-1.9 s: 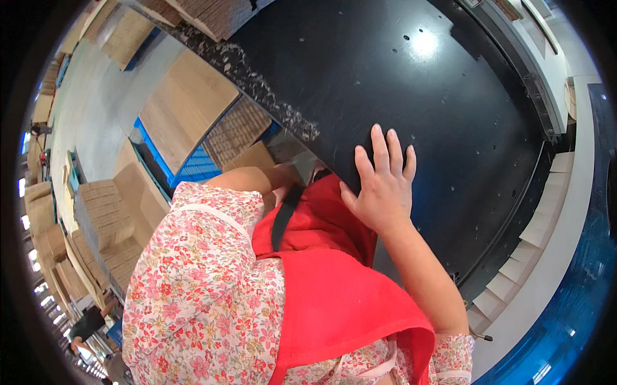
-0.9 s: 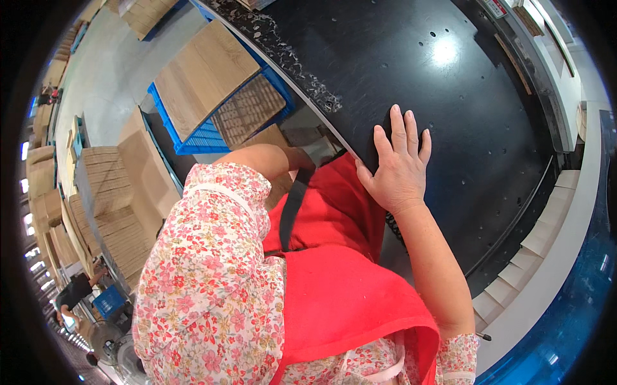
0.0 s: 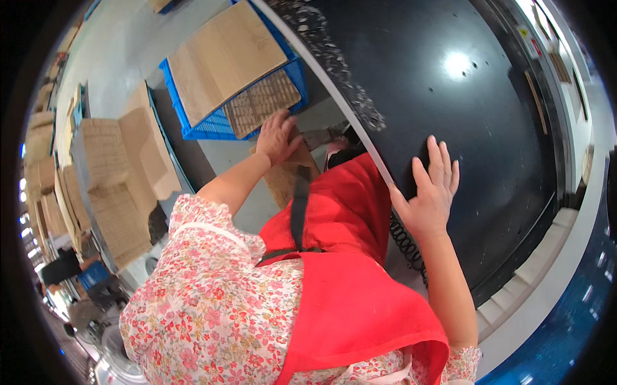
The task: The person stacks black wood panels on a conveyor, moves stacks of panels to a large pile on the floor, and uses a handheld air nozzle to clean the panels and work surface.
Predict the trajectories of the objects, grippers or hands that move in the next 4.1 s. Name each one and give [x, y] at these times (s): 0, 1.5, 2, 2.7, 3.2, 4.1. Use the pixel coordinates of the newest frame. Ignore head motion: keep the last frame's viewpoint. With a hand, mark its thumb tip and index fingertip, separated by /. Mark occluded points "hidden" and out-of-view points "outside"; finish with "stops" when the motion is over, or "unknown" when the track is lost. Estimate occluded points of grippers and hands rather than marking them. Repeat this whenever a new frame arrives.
black panel with two round holes: [538, 101] [538, 101] [538, 101] [538, 101] [533, 102] [405, 69]
left hand: [301, 140]/[297, 125] [266, 147]/[266, 143] [266, 138]/[266, 136] [302, 57]/[307, 49] [351, 52]/[357, 31] [386, 83]/[397, 51]
right hand: [397, 186]/[414, 163] [402, 229]/[406, 215] [413, 215]/[415, 206] [494, 120]/[509, 113] [524, 101]/[530, 101] [418, 2]/outside

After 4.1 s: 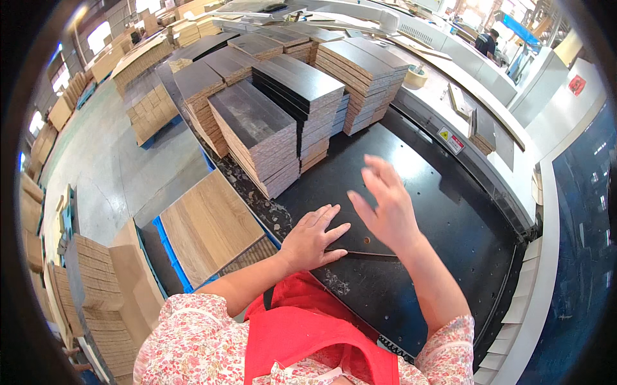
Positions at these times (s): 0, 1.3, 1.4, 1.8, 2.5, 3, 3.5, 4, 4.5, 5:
plain black rectangular panel: hidden [428, 228] [420, 239] [409, 275] [418, 295] [407, 295] [440, 272] [481, 243] [508, 230] [515, 232]
left hand: [344, 252]/[347, 225] [355, 239]/[360, 223] [375, 249]/[383, 240] [389, 271]/[393, 277] [394, 279]/[401, 285] [376, 293]/[388, 283] [370, 284]/[381, 272] [356, 282]/[367, 275] [345, 279]/[359, 275] [344, 283]/[358, 276]
right hand: [353, 199]/[364, 179] [450, 271]/[423, 245] [441, 280]/[415, 256] [422, 312]/[397, 292] [405, 322]/[404, 309] [402, 322]/[402, 319] [445, 292]/[447, 289] [464, 251]/[466, 252] [501, 237]/[502, 241] [497, 224]/[506, 240]

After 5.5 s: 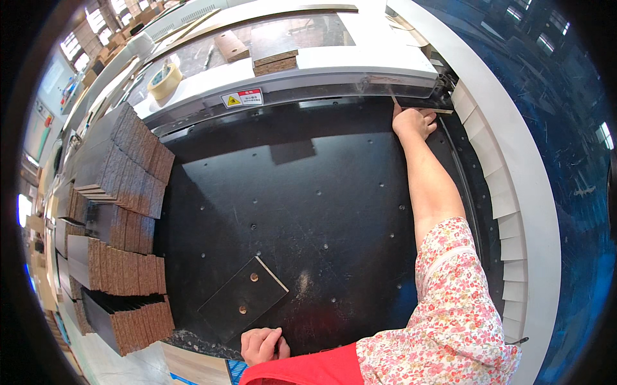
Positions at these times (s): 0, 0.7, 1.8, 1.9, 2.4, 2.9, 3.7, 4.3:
black panel with two round holes: [243, 299] [243, 299] [431, 136] [439, 140] [458, 156] [400, 176] [387, 198] [251, 328]
plain black rectangular panel: [421, 103] [444, 122] stops
left hand: [280, 340]/[279, 331] [292, 335]/[286, 329] [294, 335]/[288, 331] [294, 335]/[288, 330] [293, 334]/[289, 331] [293, 336]/[288, 332] [296, 336]/[288, 330] [261, 337]/[243, 333]
right hand: [398, 105]/[427, 107] [309, 181]/[312, 154] [418, 140]/[442, 117] [421, 139]/[446, 116] [442, 157]/[469, 141] [422, 183]/[419, 167] [398, 201]/[392, 189] [272, 318]/[262, 317]

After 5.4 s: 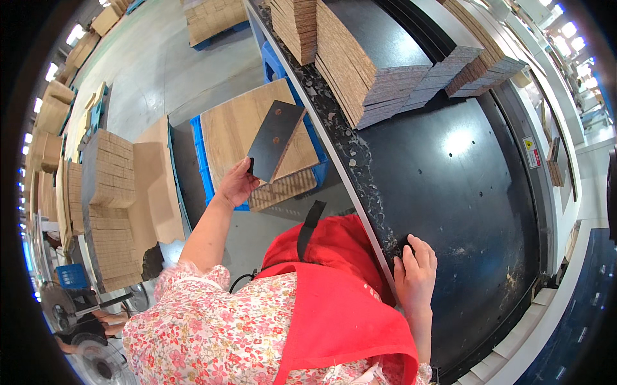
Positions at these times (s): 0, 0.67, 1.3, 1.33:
black panel with two round holes: [276, 141] [267, 133] [264, 145] [264, 153]
left hand: [246, 157]/[253, 160] [251, 150]/[258, 153] [242, 160]/[255, 157] [238, 168]/[253, 163]

